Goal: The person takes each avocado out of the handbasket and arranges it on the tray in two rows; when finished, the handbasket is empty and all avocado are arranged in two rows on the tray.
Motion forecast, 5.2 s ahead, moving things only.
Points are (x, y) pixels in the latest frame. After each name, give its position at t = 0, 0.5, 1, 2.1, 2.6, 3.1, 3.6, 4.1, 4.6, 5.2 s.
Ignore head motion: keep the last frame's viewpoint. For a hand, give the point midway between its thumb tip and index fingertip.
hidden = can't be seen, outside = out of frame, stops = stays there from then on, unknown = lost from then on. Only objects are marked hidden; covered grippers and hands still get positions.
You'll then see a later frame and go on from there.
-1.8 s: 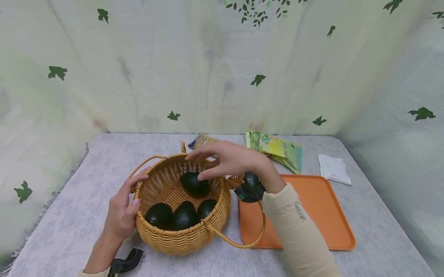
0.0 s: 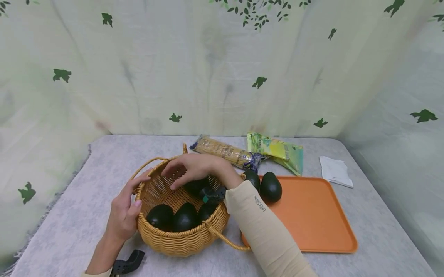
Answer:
dark green avocado: (196, 186) (196, 186) (191, 193) (182, 194) (180, 194) (178, 196) (180, 198) (180, 199) (181, 199) (176, 191)
right hand: (161, 181) (165, 186) (166, 188) (166, 188) (166, 191) (168, 192) (168, 194) (169, 196) (169, 197) (165, 189)

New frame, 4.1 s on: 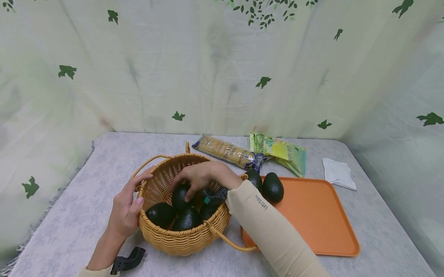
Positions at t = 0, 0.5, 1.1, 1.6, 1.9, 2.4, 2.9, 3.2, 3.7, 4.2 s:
dark green avocado: (182, 197) (182, 197) (178, 189) (179, 187) (183, 186) (190, 185) (202, 182) (212, 178) (236, 178) (256, 183)
right hand: (171, 194) (171, 195) (167, 187) (169, 181) (174, 180) (183, 180) (197, 175) (209, 171) (235, 170) (255, 176)

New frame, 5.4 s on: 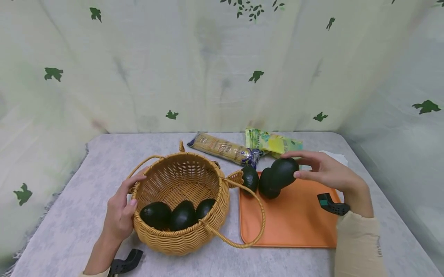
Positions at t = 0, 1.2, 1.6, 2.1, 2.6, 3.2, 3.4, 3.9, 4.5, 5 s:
dark green avocado: (283, 173) (294, 184) (290, 182) (294, 182) (288, 181) (290, 181) (292, 181) (289, 182) stops
right hand: (281, 167) (287, 176) (283, 174) (284, 176) (279, 176) (280, 175) (282, 177) (280, 178) (280, 169) (263, 157)

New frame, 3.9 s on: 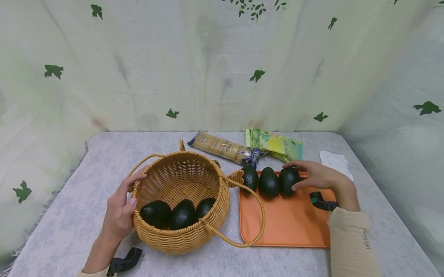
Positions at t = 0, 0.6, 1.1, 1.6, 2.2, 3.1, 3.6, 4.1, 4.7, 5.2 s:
right hand: (280, 178) (280, 168) (264, 157) (233, 155) (198, 166) (161, 186) (148, 199) (140, 209) (143, 209) (151, 205)

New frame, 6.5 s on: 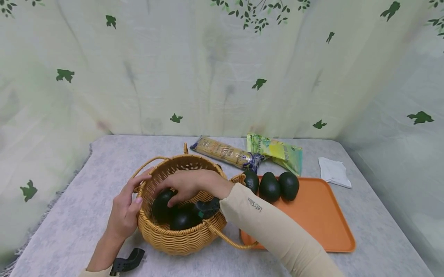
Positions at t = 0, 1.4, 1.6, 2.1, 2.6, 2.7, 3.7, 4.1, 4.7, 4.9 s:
dark green avocado: (163, 207) (172, 200) (174, 198) (185, 194) (199, 193) (202, 195) (232, 192) (244, 195) (266, 189) (269, 189)
right hand: (155, 201) (164, 193) (168, 192) (181, 186) (196, 184) (199, 185) (233, 182) (244, 186) (266, 181) (268, 180)

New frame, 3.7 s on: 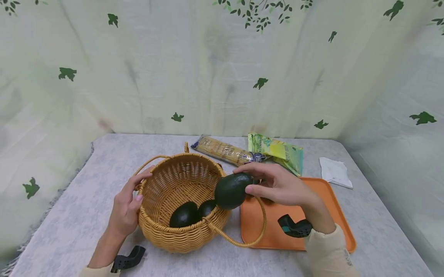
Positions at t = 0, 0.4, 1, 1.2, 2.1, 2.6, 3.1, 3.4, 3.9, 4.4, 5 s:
dark green avocado: (232, 191) (245, 194) (266, 188) (270, 188) (272, 198) (258, 212) (252, 218) stops
right hand: (234, 181) (245, 185) (267, 180) (269, 179) (267, 190) (255, 202) (247, 206) (248, 204) (248, 206) (252, 198) (253, 180)

